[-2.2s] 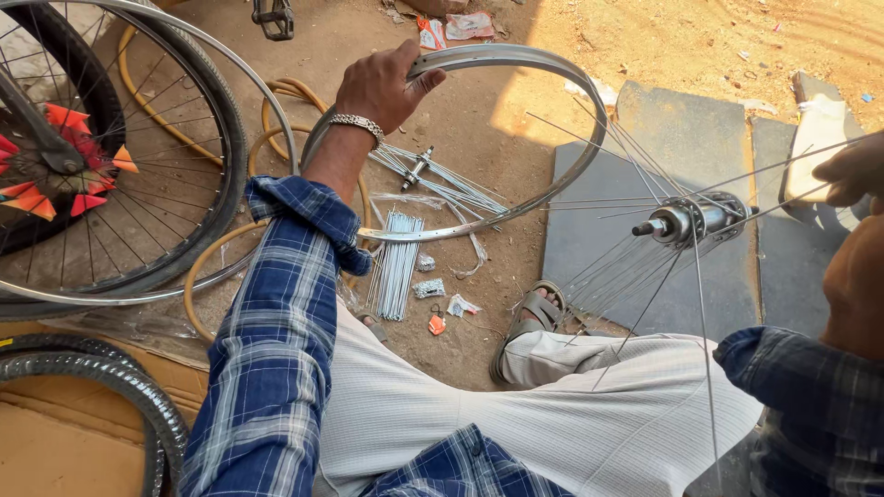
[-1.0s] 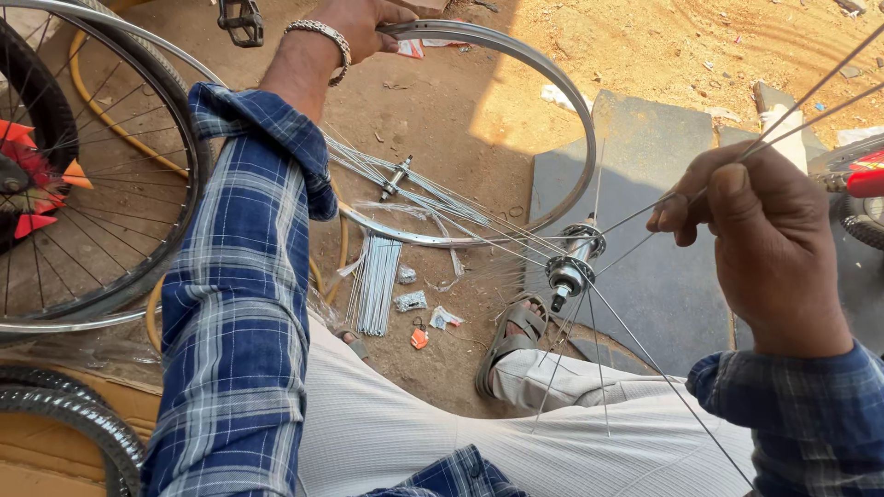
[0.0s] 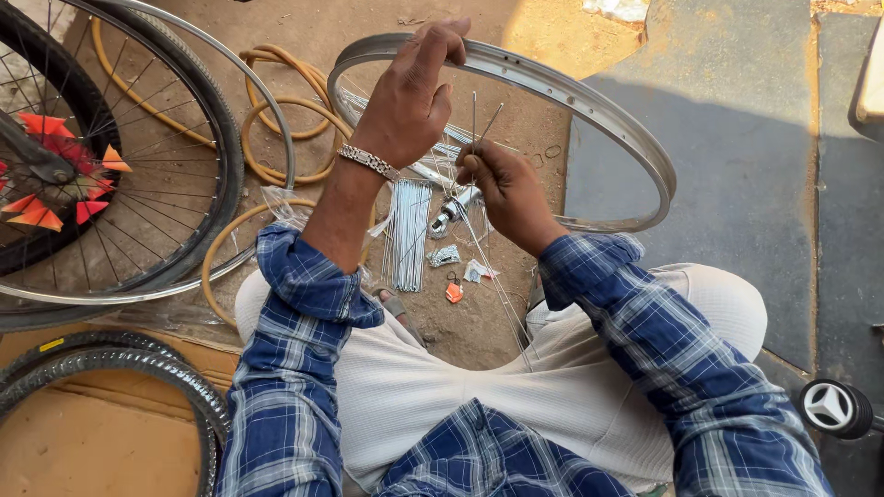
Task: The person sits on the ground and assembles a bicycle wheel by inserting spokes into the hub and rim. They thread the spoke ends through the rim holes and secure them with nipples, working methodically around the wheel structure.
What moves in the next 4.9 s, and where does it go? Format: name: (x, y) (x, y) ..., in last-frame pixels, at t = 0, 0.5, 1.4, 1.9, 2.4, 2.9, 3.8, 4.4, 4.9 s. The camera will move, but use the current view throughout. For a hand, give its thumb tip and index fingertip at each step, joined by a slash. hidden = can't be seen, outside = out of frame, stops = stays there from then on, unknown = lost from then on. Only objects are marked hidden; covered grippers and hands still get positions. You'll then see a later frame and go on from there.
silver bicycle wheel rim: (504, 127) (500, 132) (477, 123) (526, 155) (522, 159) (528, 163) (521, 149) (524, 148) (528, 144)
chrome hub with threaded spokes: (459, 204) (473, 188) (473, 200) (473, 206) (471, 208) (471, 206) (480, 204) (484, 201) (477, 203)
left hand: (443, 88)/(453, 56) (444, 112)/(441, 81) (478, 132)/(476, 86) (477, 138)/(468, 93) (473, 139)/(466, 98) (484, 156)/(494, 141) (482, 138)/(474, 122) (484, 133)/(473, 118) (480, 130)/(470, 117)
right hand: (467, 159)/(463, 163) (484, 185)/(479, 181) (480, 194)/(477, 182) (479, 193)/(476, 188) (479, 195)/(477, 189) (476, 192)/(474, 186) (485, 178)/(476, 182) (471, 190)/(470, 191) (481, 182)/(470, 188)

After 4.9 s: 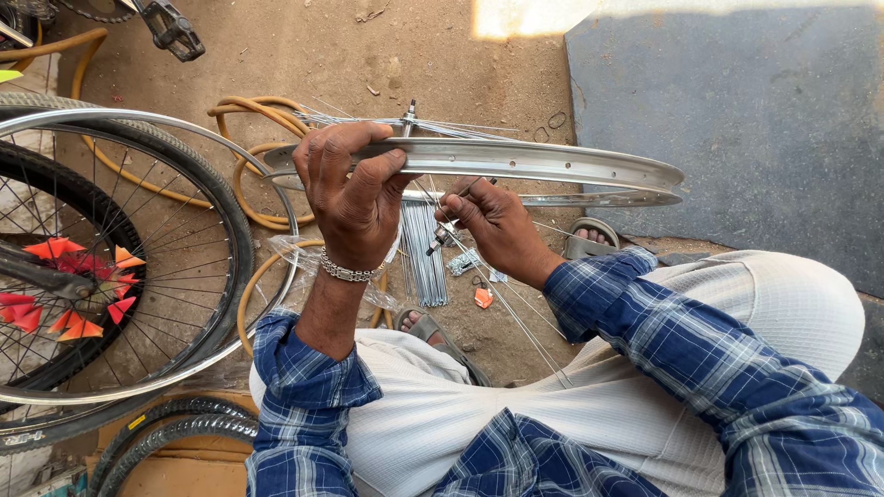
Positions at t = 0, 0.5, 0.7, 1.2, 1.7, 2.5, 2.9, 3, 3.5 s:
silver bicycle wheel rim: (477, 166) (470, 164) (468, 161) (470, 163) (469, 166) (469, 163) (456, 154) stops
chrome hub with threaded spokes: (456, 224) (453, 220) (452, 212) (449, 203) (448, 198) (454, 201) (455, 193) (449, 195) (442, 208)
left hand: (420, 166)/(401, 159) (419, 167)/(395, 159) (407, 163)/(383, 157) (407, 166)/(382, 162) (408, 171)/(386, 166) (409, 165)/(387, 161) (411, 154)/(387, 150) (412, 154)/(389, 151) (427, 175)/(371, 150)
right hand: (452, 202)/(445, 207) (462, 198)/(452, 203) (464, 195)/(453, 203) (460, 190)/(447, 199) (461, 186)/(446, 199) (462, 181)/(451, 194) (460, 181)/(454, 185) (458, 182)/(448, 182) (464, 187)/(447, 188)

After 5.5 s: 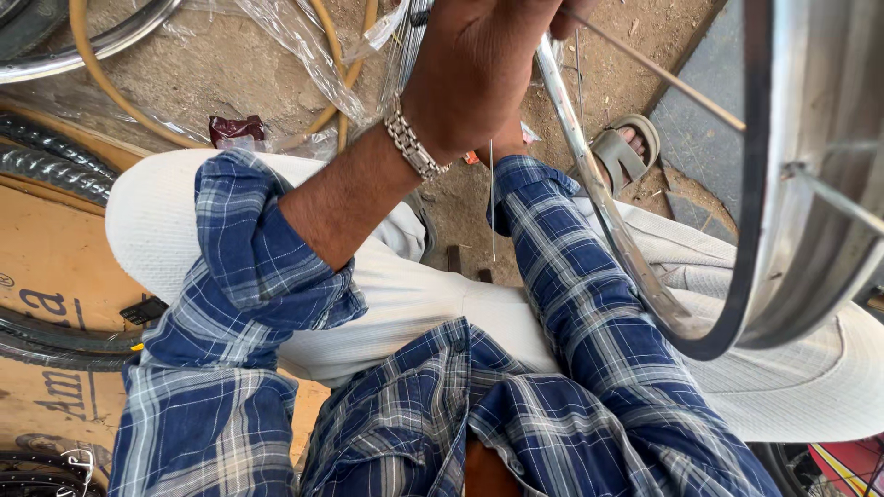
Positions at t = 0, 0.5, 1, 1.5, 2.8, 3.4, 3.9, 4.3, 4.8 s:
silver bicycle wheel rim: (746, 152) (739, 97) (732, 44) outside outside outside outside outside outside
chrome hub with threaded spokes: hidden hidden (588, 11) (614, 12) (558, 12) (581, 5) (572, 33) stops
small plastic packet of spoke nipples: hidden (489, 113) (586, 241) outside hidden hidden hidden hidden hidden
right hand: (471, 100)/(477, 72) (479, 128)/(498, 90) (629, 227)/(584, 229) unknown

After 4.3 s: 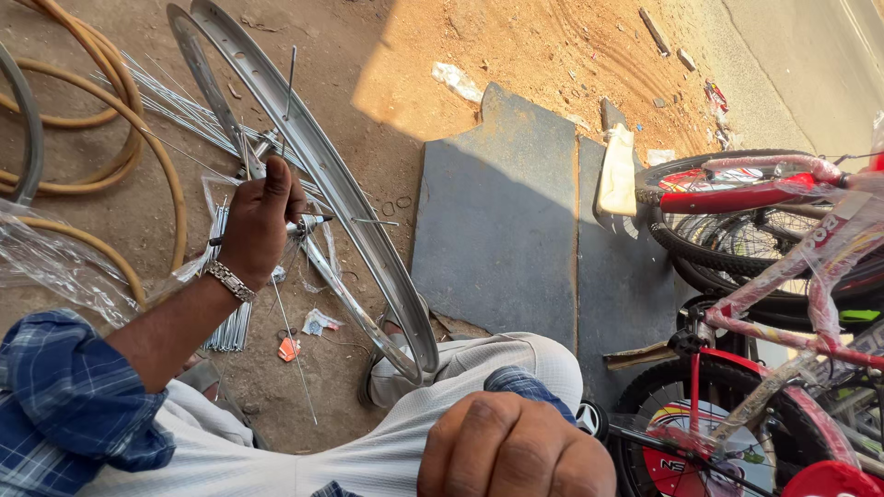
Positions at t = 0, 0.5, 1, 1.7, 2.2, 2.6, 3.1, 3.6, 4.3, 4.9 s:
silver bicycle wheel rim: (307, 186) (315, 187) (304, 201) (269, 224) (275, 239) (259, 244) (287, 236) (322, 242) (324, 240) (318, 248)
chrome hub with threaded spokes: (287, 228) (289, 227) (288, 234) (269, 224) (258, 222) (259, 237) (301, 235) (306, 225) (311, 226) (303, 230)
small plastic packet of spoke nipples: hidden hidden hidden hidden (599, 333) (582, 318) (449, 305) (426, 288) stops
left hand: (272, 165)/(286, 217) (268, 162)/(281, 215) (256, 175)/(270, 229) (188, 179)/(220, 205) (170, 177)/(204, 214) (149, 186)/(187, 235) (212, 184)/(232, 255) (279, 217)/(242, 236) (268, 195)/(248, 241) (266, 210)/(240, 244)
right hand: (575, 495)/outside outside outside (603, 438)/(579, 476) (634, 322)/(618, 315) (615, 314)/(604, 306) (440, 311)/(447, 296) (419, 297)/(429, 277) stops

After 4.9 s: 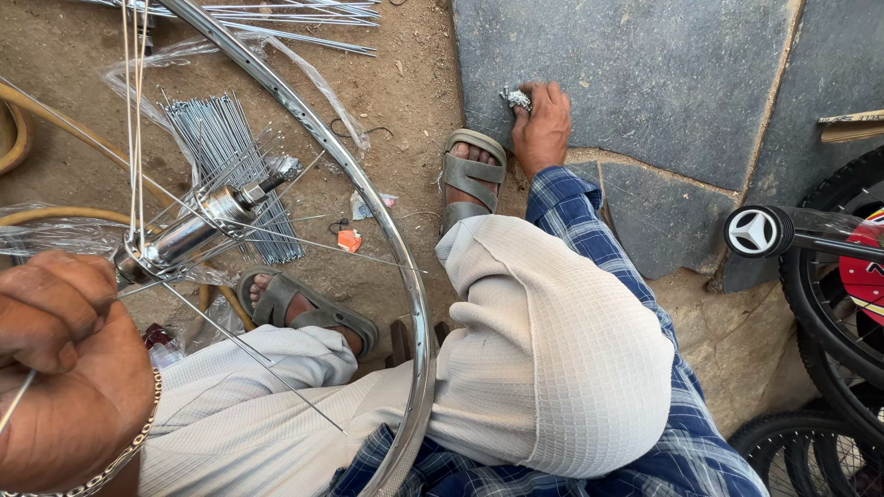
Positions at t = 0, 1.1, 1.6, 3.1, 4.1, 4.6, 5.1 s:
chrome hub with threaded spokes: (188, 235) (194, 224) (196, 224) (188, 216) stops
small plastic packet of spoke nipples: (518, 99) (526, 101) (522, 98) (533, 98) stops
left hand: (29, 339)/(66, 364) (49, 329)/(74, 359) (49, 324)/(77, 351) (61, 323)/(69, 340) (58, 333)/(69, 347) (68, 327)/(69, 350) (69, 310)/(65, 349)
right hand: (520, 110)/(524, 92) (518, 105)/(531, 101) (523, 101)/(532, 96) (528, 107)/(539, 86) (535, 102)/(537, 86) (532, 98)/(538, 88) (536, 91)/(539, 85)

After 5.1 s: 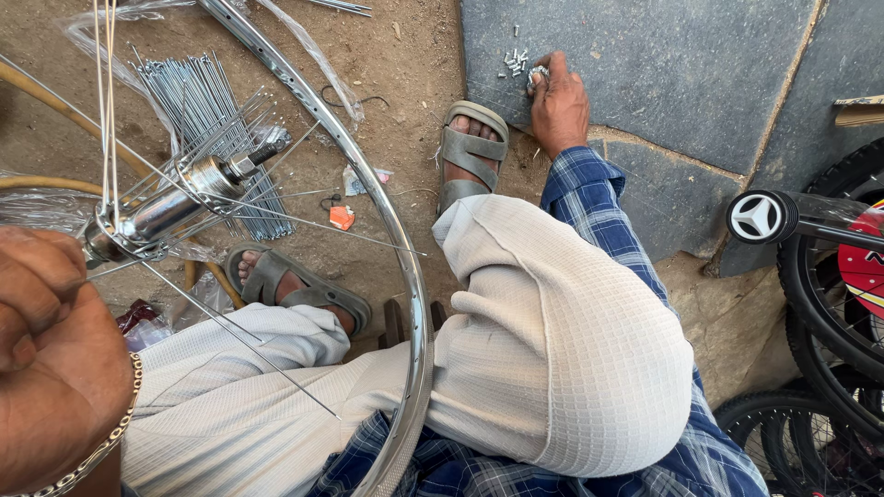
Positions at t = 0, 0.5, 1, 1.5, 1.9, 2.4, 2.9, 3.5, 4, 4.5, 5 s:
silver bicycle wheel rim: (232, 243) (232, 245) (231, 249) (235, 247) (237, 246) (236, 250) (240, 248) (236, 249) (234, 254) (239, 253) (209, 271)
small plastic packet of spoke nipples: (537, 79) (539, 79) (542, 80) (540, 78) (536, 84) (539, 76) (535, 70) (534, 80) (531, 70) (534, 73) (505, 71)
left hand: (29, 313)/(28, 355) (36, 307)/(25, 353) (18, 317)/(22, 353) (39, 313)/(28, 350) (52, 309)/(37, 350) (64, 314)/(46, 348) (53, 302)/(43, 343) (45, 310)/(46, 341) (45, 324)/(41, 354) (60, 318)/(55, 347) outside/(20, 366)
right hand: (537, 74)/(539, 68) (530, 83)/(543, 66) (539, 76)/(543, 76) (539, 78)/(538, 73) (520, 95)/(548, 77) (541, 85)/(547, 69) (552, 78)/(545, 51) (520, 85)/(542, 70) (532, 79)/(539, 67) (519, 80)/(538, 65) (500, 79)/(508, 61)

